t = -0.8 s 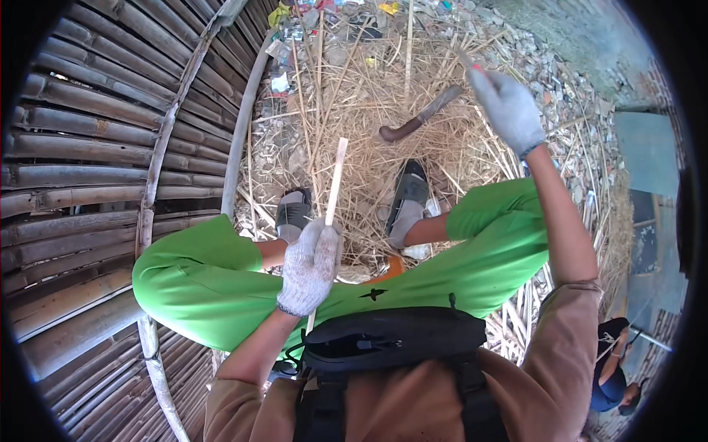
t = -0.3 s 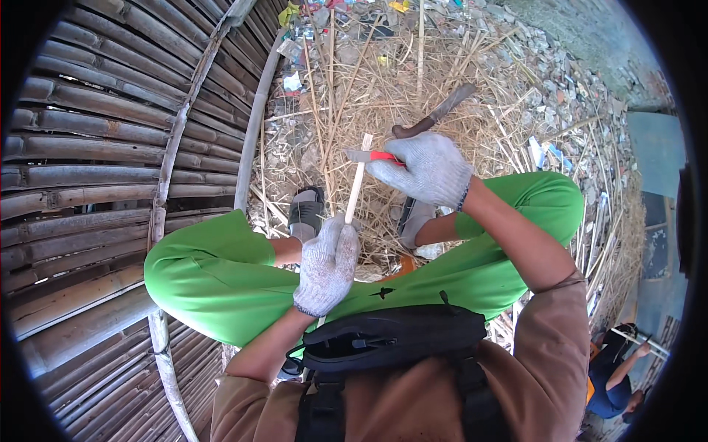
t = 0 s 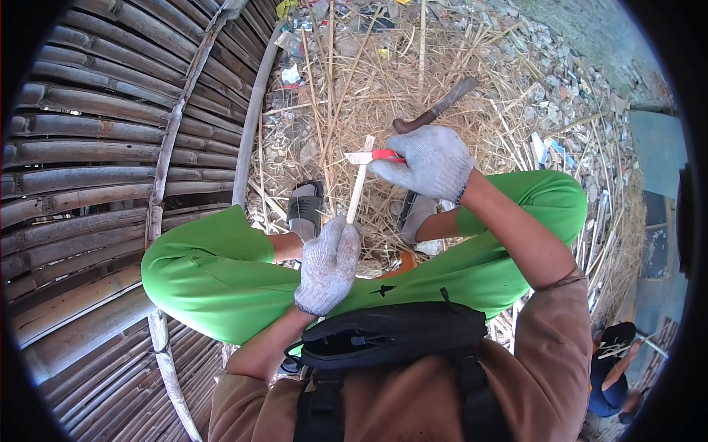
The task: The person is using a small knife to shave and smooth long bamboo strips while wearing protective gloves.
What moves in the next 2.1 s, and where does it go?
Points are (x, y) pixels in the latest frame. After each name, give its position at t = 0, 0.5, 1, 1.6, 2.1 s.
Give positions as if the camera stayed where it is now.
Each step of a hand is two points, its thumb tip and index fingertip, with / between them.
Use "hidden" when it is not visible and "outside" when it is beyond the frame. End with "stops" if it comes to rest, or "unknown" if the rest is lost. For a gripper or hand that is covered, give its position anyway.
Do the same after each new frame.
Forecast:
pale bamboo strip: (351, 219) (356, 226) (366, 220) (348, 209) (350, 206)
small red-handled knife: (377, 156) (428, 112) (419, 101) (362, 202) (475, 66)
left hand: (352, 234)/(349, 230) (357, 237)/(362, 237) (361, 245)/(370, 247) (345, 232)/(355, 241) (342, 245)/(355, 252)
right hand: (388, 151)/(412, 150) (410, 119)/(419, 128) (398, 114)/(404, 127) (364, 215)/(391, 204) (467, 72)/(475, 84)

